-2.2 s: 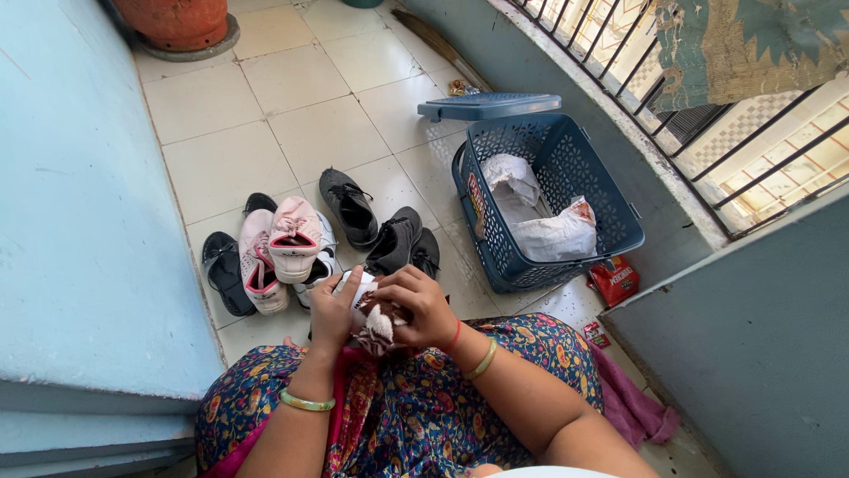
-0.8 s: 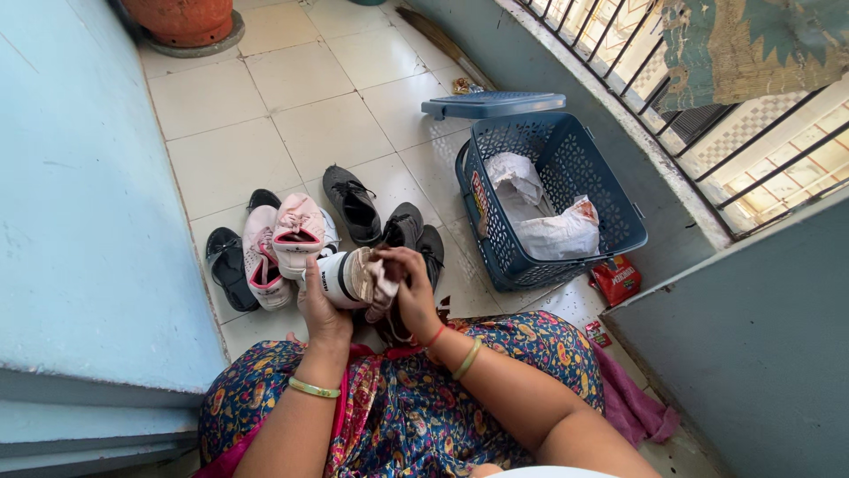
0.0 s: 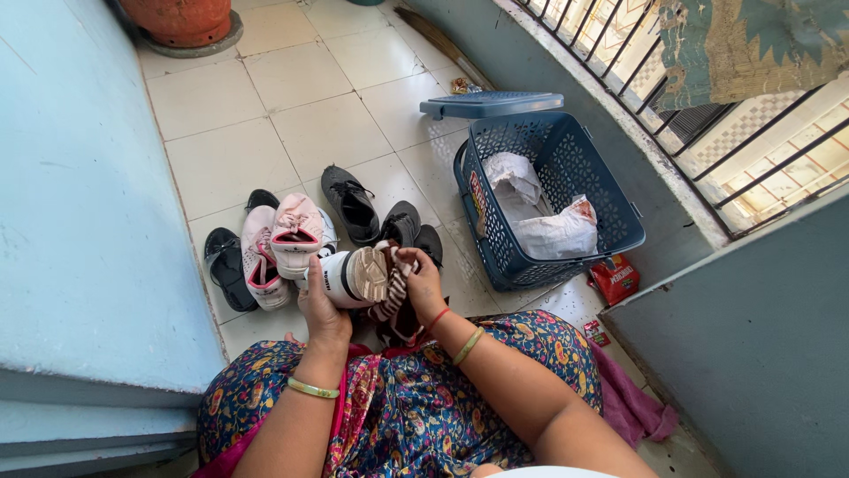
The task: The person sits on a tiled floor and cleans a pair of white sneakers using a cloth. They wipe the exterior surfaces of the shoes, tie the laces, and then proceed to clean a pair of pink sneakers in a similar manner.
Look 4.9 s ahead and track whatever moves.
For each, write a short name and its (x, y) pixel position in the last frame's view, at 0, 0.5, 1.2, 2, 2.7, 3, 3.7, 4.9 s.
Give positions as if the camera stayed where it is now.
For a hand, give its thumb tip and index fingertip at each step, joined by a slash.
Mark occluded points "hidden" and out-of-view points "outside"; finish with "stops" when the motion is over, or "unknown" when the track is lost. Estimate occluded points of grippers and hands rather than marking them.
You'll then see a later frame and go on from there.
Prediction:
white sneaker with black trim: (348, 278) (348, 277) (348, 276) (352, 274) (380, 277) (415, 262) (399, 259) (341, 240)
maroon and white cloth: (395, 295) (391, 287) (391, 287) (397, 299) hidden hidden (419, 310) (405, 271)
left hand: (309, 259)/(322, 254) (320, 260)/(325, 252) (314, 263)/(323, 256) (313, 261)/(324, 257) (355, 303)/(355, 293) (392, 288)/(388, 307) (363, 274)/(380, 264) (296, 266)/(326, 241)
right hand: (396, 258)/(395, 251) (397, 279)/(394, 265) (395, 278)/(394, 263) (400, 263)/(397, 251) (408, 262)/(383, 267) (442, 242)/(409, 231) (433, 239)/(424, 221) (367, 280)/(375, 281)

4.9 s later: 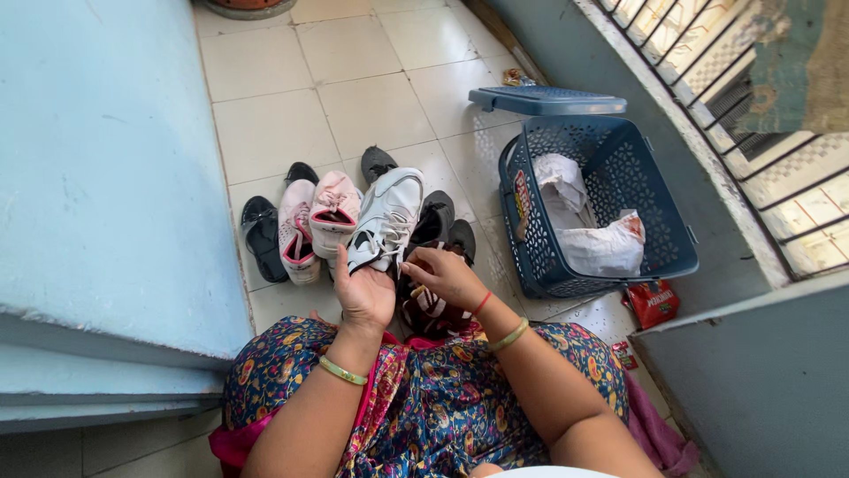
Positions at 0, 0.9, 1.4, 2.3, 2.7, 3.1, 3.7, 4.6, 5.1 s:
white sneaker with black trim: (385, 223) (402, 283) (396, 271) (382, 263) stops
left hand: (337, 244)/(367, 222) (353, 247)/(399, 244) (389, 259)/(378, 274) (358, 231)/(365, 232) (375, 280)/(369, 236) (366, 265)/(360, 232) (374, 270)/(372, 263) (381, 269)/(380, 248) (369, 283)/(359, 250)
right hand: (404, 268)/(411, 269) (418, 262)/(413, 252) (413, 259)/(407, 257) (401, 268)/(397, 275) (403, 265)/(394, 270) (401, 272)/(392, 271) (401, 281)/(402, 287) (399, 287)/(399, 288) (384, 281)/(382, 267)

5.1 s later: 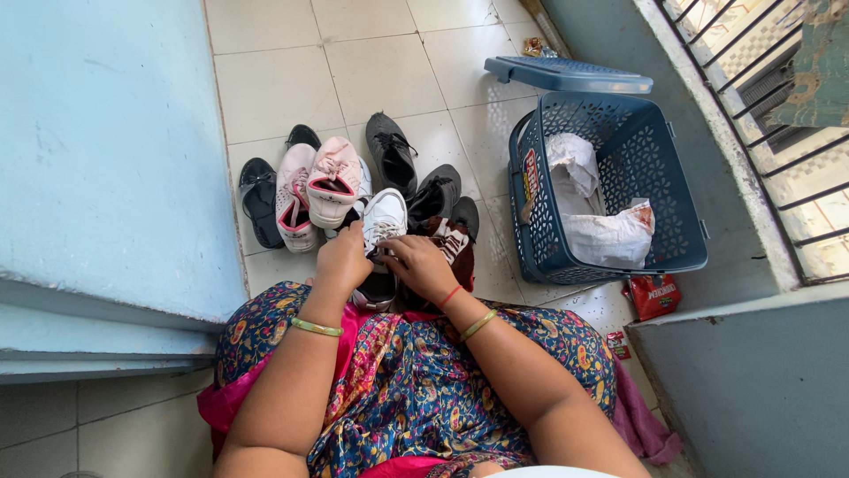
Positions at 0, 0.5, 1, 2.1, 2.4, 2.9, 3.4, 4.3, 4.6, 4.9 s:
white sneaker with black trim: (381, 243) (380, 242) (381, 240) (383, 242) (385, 242) (381, 245) (383, 238) (388, 229) (392, 232) (406, 257)
left hand: (369, 261)/(360, 227) (363, 244)/(353, 208) (365, 247)/(357, 211) (363, 244)/(353, 209) (365, 244)/(353, 208) (372, 234)/(360, 225) (397, 268)/(372, 258) (372, 245)/(387, 244) (373, 242)/(390, 239) (378, 238)/(389, 238)
right hand: (384, 260)/(382, 245) (395, 260)/(390, 254) (391, 257)/(392, 260) (406, 248)/(400, 262) (403, 272)/(393, 277) (452, 204)/(447, 187) (406, 247)/(421, 208) (415, 233)/(412, 227) (407, 242)/(399, 236) (416, 232)/(418, 229)

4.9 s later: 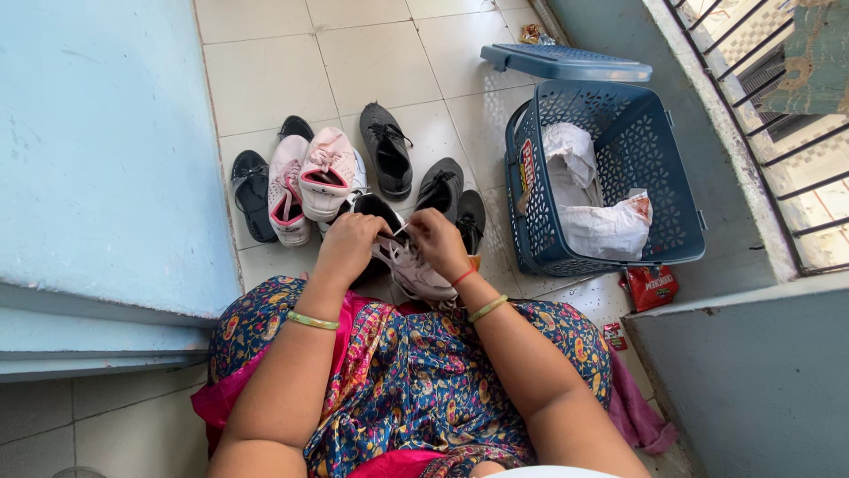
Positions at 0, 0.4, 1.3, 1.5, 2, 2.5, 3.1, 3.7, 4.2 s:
left hand: (374, 233)/(385, 233) (374, 234)/(385, 234) (377, 241)/(386, 241) (381, 237)/(386, 239) (383, 232)/(386, 223) (403, 227)/(405, 226) (390, 253)/(378, 251) (349, 186)/(347, 174) (407, 237)/(399, 228)
right hand: (413, 227)/(415, 224) (421, 239)/(416, 231) (415, 216)/(416, 217) (455, 193)/(447, 198) (422, 235)/(426, 231) (423, 216)/(422, 218) (425, 217)/(427, 218) (423, 227)/(424, 226) (420, 224)/(423, 223)

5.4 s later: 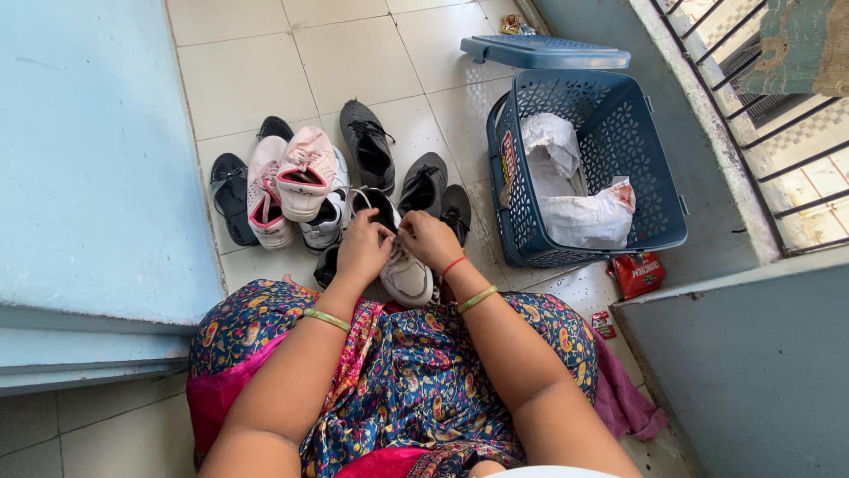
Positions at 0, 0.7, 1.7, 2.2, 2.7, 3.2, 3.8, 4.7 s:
white sneaker with black trim: (397, 252) (396, 253) (400, 254) (398, 255) (402, 234) (391, 246) stops
left hand: (391, 237)/(387, 236) (391, 243)/(389, 241) (394, 238)/(391, 237) (393, 248)/(384, 240) (361, 203)/(370, 216) (354, 197)/(365, 205) (385, 223)/(391, 217) (385, 223)/(390, 216)
right hand: (400, 232)/(406, 229) (404, 236)/(402, 226) (398, 221)/(407, 215) (403, 228)/(410, 223) (430, 208)/(435, 205) (400, 227)/(407, 219) (438, 184)/(423, 185) (436, 219)/(430, 218)

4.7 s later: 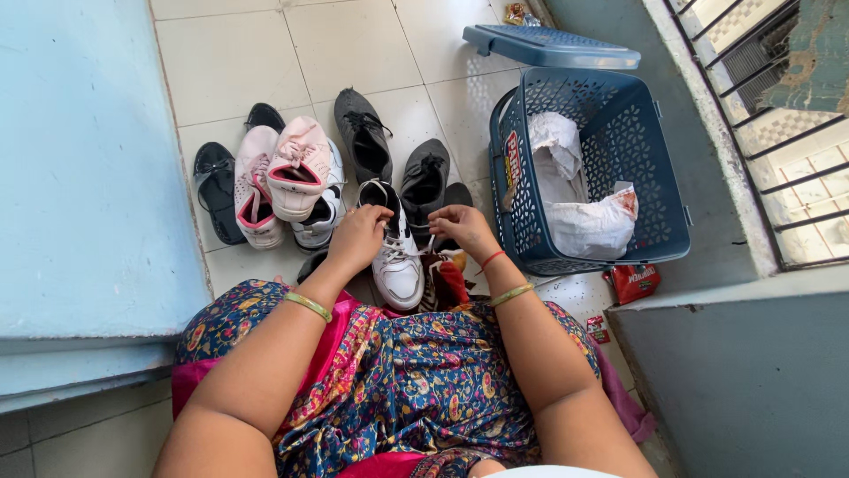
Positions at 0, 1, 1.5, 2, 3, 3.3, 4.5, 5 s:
left hand: (382, 223)/(388, 216) (386, 237)/(387, 221) (388, 237)/(390, 219) (391, 243)/(396, 229) (389, 238)/(390, 231) (390, 243)/(392, 235) (382, 226)/(381, 227) (376, 216)/(374, 218)
right hand: (435, 219)/(428, 217) (435, 208)/(422, 210) (409, 234)/(408, 226) (418, 231)/(416, 224) (407, 238)/(416, 241) (406, 238)/(409, 234) (397, 257)/(406, 232) (398, 258)/(408, 234)

